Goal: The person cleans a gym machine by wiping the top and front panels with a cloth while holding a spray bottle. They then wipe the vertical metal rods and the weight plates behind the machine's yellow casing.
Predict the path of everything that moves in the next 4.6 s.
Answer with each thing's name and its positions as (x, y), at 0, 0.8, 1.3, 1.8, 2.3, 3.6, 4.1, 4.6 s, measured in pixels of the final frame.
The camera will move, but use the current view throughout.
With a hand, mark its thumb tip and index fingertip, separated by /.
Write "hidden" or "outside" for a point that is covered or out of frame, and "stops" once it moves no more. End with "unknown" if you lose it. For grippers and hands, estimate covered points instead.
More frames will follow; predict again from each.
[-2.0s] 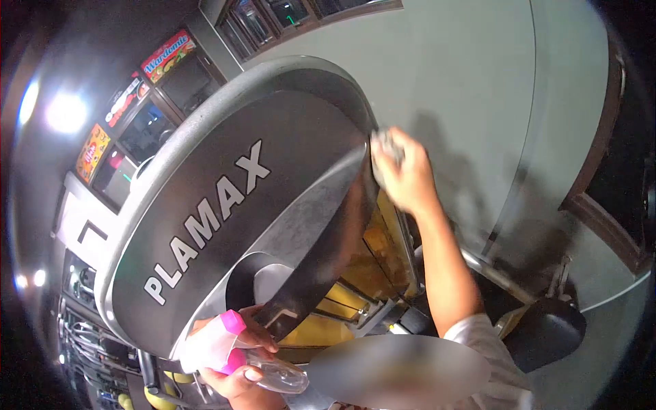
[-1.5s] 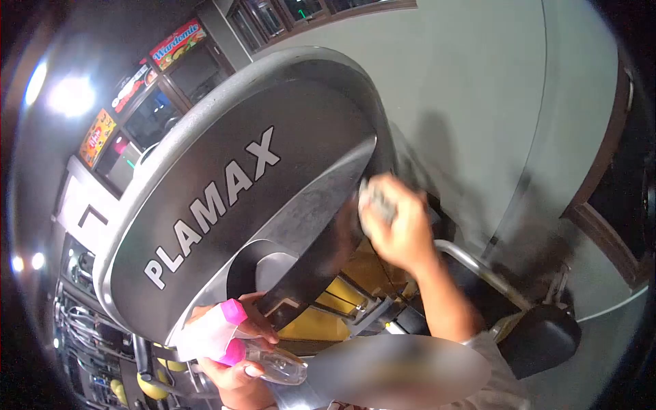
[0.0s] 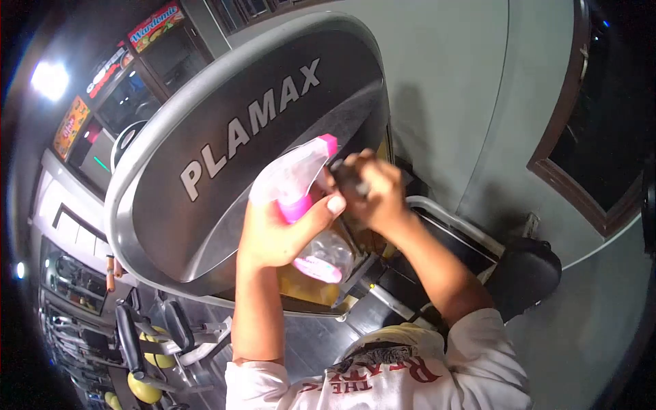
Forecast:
clear spray bottle with pink nozzle: (304, 217) (304, 231) (306, 227) (301, 222) (304, 208) (303, 218) (380, 155) (383, 125)
grey cleaning cloth: (348, 179) (351, 208) (357, 160) (378, 138) (389, 124) (383, 147) (395, 120) (399, 88)
left hand: (338, 204)/(327, 157) (340, 210)/(335, 160) (340, 209)/(333, 161) (333, 203)/(326, 171) (338, 208)/(330, 183) (332, 202)/(325, 176) (406, 152)/(394, 137) (403, 120)/(388, 113)
right hand: (343, 179)/(348, 167) (333, 197)/(338, 184) (346, 160)/(353, 155) (363, 139)/(369, 138) (379, 117)/(381, 119) (376, 139)/(380, 135) (388, 114)/(392, 109) (390, 90)/(390, 86)

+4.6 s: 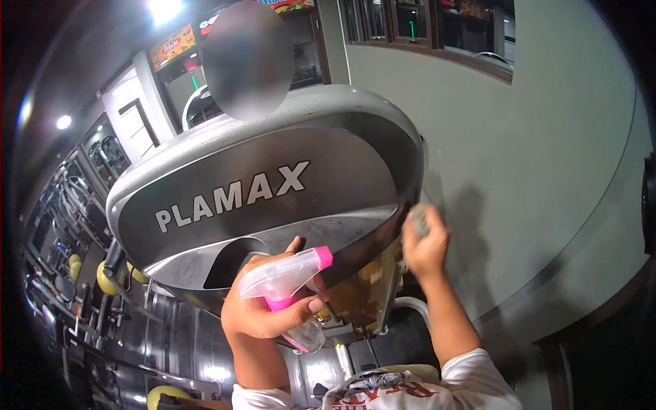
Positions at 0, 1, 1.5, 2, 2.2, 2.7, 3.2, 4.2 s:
clear spray bottle with pink nozzle: (288, 302) (293, 297) (273, 303) (206, 345) (180, 358) (201, 359) (318, 323) (374, 271)
grey cleaning cloth: (418, 223) (393, 252) (383, 261) (382, 263) (357, 269) (357, 279) (411, 228) (431, 170)
left hand: (318, 308)/(315, 287) (317, 307)/(318, 287) (301, 310)/(304, 296) (222, 351)/(228, 341) (197, 366)/(201, 349) (223, 371)/(227, 356) (349, 330)/(349, 314) (392, 279)/(396, 262)
right hand: (405, 221)/(410, 216) (388, 242)/(394, 236) (379, 249)/(383, 245) (373, 249)/(379, 248) (355, 256)/(360, 256) (359, 256)/(368, 253) (403, 221)/(410, 216) (421, 174)/(429, 164)

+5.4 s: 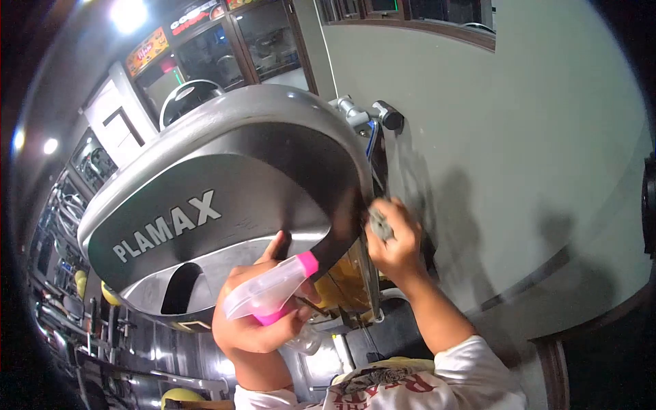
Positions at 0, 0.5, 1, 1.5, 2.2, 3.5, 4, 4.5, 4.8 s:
grey cleaning cloth: (378, 223) (379, 224) (379, 225) (378, 219) (364, 139) (366, 165) (362, 152) (369, 151) (381, 228)
right hand: (369, 215)/(372, 199) (372, 214)/(373, 198) (372, 214)/(372, 199) (372, 215)/(371, 201) (356, 154)/(353, 135) (356, 170)/(362, 150) (347, 155)/(357, 134) (358, 154)/(364, 133) (371, 216)/(375, 199)

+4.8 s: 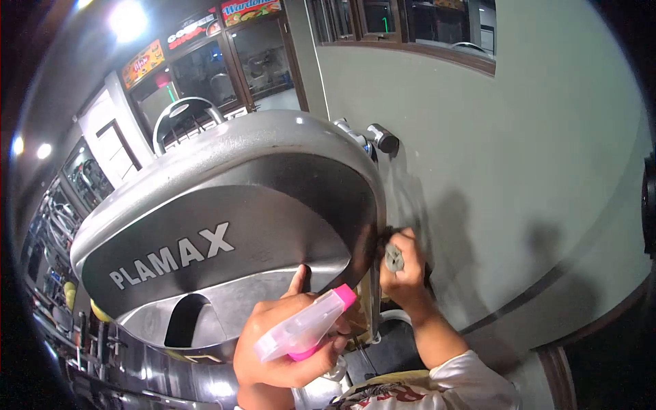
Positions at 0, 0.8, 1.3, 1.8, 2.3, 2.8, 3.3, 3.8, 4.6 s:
grey cleaning cloth: (394, 256) (395, 173) (404, 195) (394, 261) (383, 296) (384, 286) (384, 287) (382, 288) (382, 301)
left hand: (337, 345)/(340, 327) (338, 344)/(339, 325) (343, 334)/(335, 322) (344, 334)/(337, 315) (337, 336)/(329, 326) (348, 336)/(341, 326) (344, 340)/(336, 332) (340, 342)/(333, 331) (337, 343)/(332, 334)
right hand: (382, 244)/(388, 228) (376, 177)/(391, 163) (388, 195)/(395, 188) (387, 258)/(386, 253) (379, 288)/(379, 281) (378, 282)/(383, 274) (378, 283)/(382, 274) (379, 283)/(386, 271) (377, 291)/(379, 282)

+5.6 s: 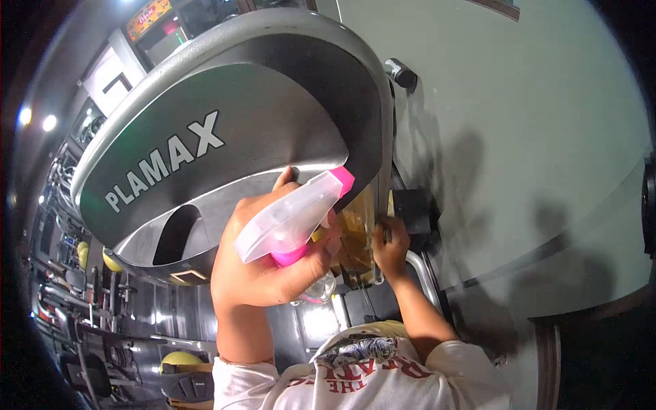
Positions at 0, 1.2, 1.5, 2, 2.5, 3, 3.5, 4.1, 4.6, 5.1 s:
clear spray bottle with pink nozzle: (295, 241) (212, 310) (217, 299) (231, 279) (237, 271) (234, 264) (241, 267) (235, 262) (205, 251) (233, 263)
grey cleaning cloth: (383, 233) (379, 204) (381, 227) (384, 261) (386, 203) (395, 186) (380, 242) (387, 231) (395, 201) (388, 228)
left hand: (330, 249)/(327, 226) (242, 308)/(243, 282) (249, 310)/(253, 276) (265, 278)/(265, 246) (267, 271)/(267, 232) (255, 243)/(258, 211) (259, 244)/(260, 219) (248, 241)/(249, 205) (203, 231)/(210, 204) (242, 247)/(238, 214)
right hand: (379, 223)/(384, 217) (382, 207)/(385, 197) (380, 221)/(383, 217) (392, 240)/(397, 238) (385, 205)/(403, 194) (397, 183)/(403, 179) (397, 228)/(394, 231) (396, 219)/(395, 222) (395, 200)/(396, 200) (395, 221)/(395, 221)

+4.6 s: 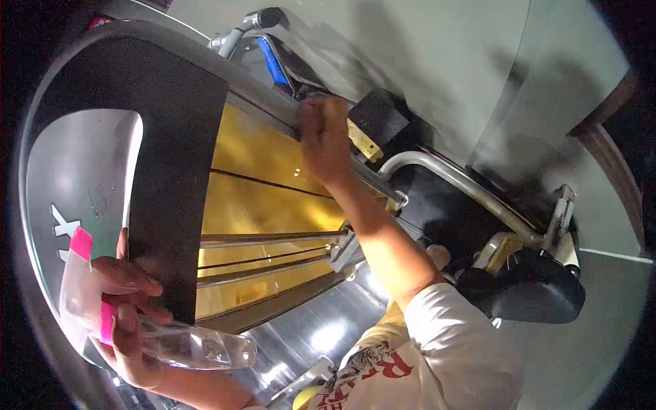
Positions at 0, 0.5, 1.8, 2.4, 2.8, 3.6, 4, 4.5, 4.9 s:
clear spray bottle with pink nozzle: (138, 328) (139, 328) (150, 343) outside (263, 375) (241, 384) (243, 400) (259, 407) (264, 404)
grey cleaning cloth: (314, 113) (350, 147) (367, 162) (354, 238) (332, 298) (300, 317) (219, 297) (228, 284) (236, 274)
left hand: (115, 312)/(113, 282) (120, 309)/(121, 273) (142, 337)/(123, 307) outside (258, 366)/(244, 356) (238, 374)/(225, 373) (242, 393)/(230, 391) (255, 401)/(254, 401) (262, 398)/(251, 396)
right hand: (311, 111)/(315, 110) (349, 135)/(351, 134) (366, 159)/(366, 155) (370, 230)/(344, 224) (348, 292)/(325, 297) (292, 313)/(291, 301) (218, 303)/(213, 283) (211, 279)/(203, 257) (231, 280)/(231, 257)

